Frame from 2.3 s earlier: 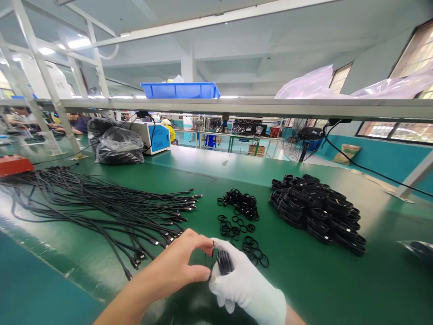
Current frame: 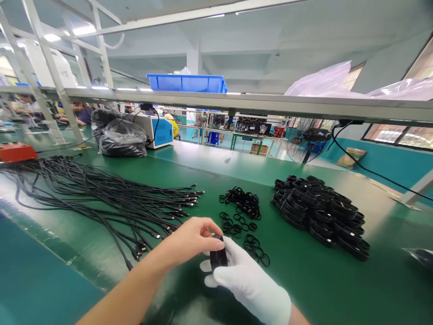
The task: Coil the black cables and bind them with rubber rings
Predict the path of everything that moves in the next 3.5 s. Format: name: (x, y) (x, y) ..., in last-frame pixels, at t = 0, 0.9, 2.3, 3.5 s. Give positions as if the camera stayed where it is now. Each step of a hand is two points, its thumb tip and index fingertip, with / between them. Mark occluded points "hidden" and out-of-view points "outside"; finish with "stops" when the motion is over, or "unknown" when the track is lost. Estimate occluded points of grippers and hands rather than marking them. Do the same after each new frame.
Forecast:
black cable: (218, 255) (220, 250) (214, 255) (222, 269)
left hand: (223, 243)/(222, 238) (224, 257)/(215, 260) (203, 245)/(216, 245) (211, 255)/(220, 238)
right hand: (213, 274)/(207, 242) (210, 277)/(211, 254) (209, 283)/(204, 252) (230, 262)/(198, 273)

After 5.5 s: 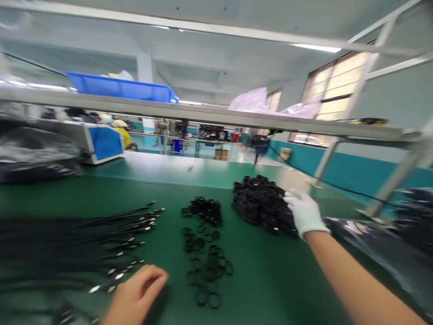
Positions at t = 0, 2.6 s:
left hand: (168, 275)/(170, 283) outside/(154, 317)
right hand: (287, 195)/(289, 189) outside

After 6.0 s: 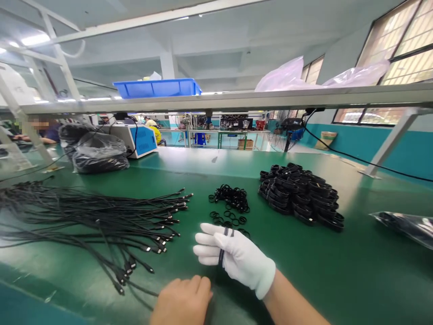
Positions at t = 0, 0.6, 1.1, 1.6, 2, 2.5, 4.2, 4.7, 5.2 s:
black cable: (222, 253) (222, 266) (211, 286) (215, 270) (221, 249) (204, 294) (224, 290) (224, 293) (221, 301)
left hand: (196, 286)/(199, 295) (187, 268)/(192, 274) (196, 285)/(194, 289) (187, 257)/(191, 266) (200, 274)/(205, 285) (196, 282)/(192, 273) (207, 290)/(211, 292) (208, 287)/(214, 286) (210, 296)/(225, 287)
right hand: (218, 237)/(208, 233) (229, 250)/(214, 246) (200, 288)/(187, 295) (220, 253)/(211, 252) (215, 234)/(208, 226) (192, 301)/(178, 303) unknown

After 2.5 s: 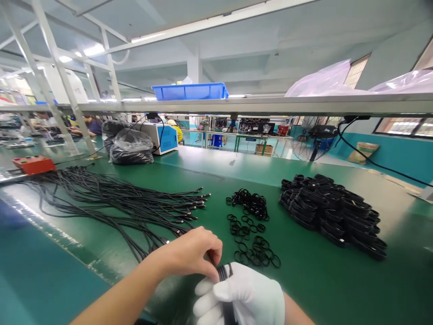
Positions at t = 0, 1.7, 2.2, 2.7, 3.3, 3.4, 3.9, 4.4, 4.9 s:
black cable: (226, 289) (248, 289) (248, 291) (248, 297) (229, 282) (230, 281) (232, 265) (229, 268) (224, 269)
left hand: (217, 276)/(214, 267) (230, 285)/(235, 288) (231, 283)/(238, 283) (237, 291)/(251, 286) (220, 266)/(238, 273) (220, 264)/(237, 273) (225, 259)/(227, 254) (218, 263)/(224, 258) (212, 260)/(221, 263)

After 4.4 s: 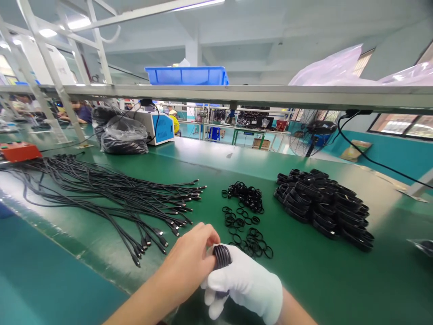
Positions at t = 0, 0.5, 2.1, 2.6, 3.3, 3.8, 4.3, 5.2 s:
black cable: (222, 260) (218, 260) (226, 239) (220, 251) (224, 243) (239, 244) (236, 246) (219, 241)
black rubber ring: hidden hidden (218, 247) (222, 269) (214, 245) (223, 248) hidden hidden
right hand: (208, 286)/(203, 280) (206, 293)/(205, 284) (219, 247)/(222, 236) (209, 275)/(217, 226) (221, 273)/(217, 247) (237, 274)/(228, 241) (234, 269)/(210, 230) (208, 265)/(208, 240)

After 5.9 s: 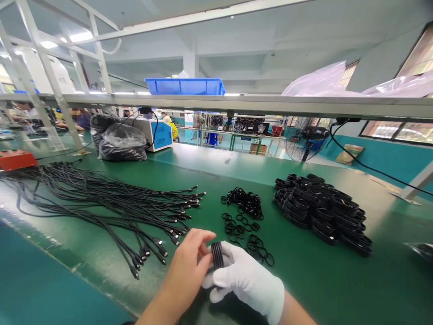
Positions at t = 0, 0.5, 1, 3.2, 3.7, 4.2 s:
black cable: hidden hidden hidden hidden (149, 202) (149, 190)
left hand: (208, 251)/(215, 244) (203, 254)/(216, 252) (208, 239)/(214, 235) (208, 244)/(211, 247) (161, 205)/(160, 201) (148, 190)/(150, 188)
right hand: (211, 283)/(205, 257) (209, 292)/(200, 265) (223, 245)/(206, 251) (268, 198)/(268, 187) (207, 259)/(205, 242) unknown

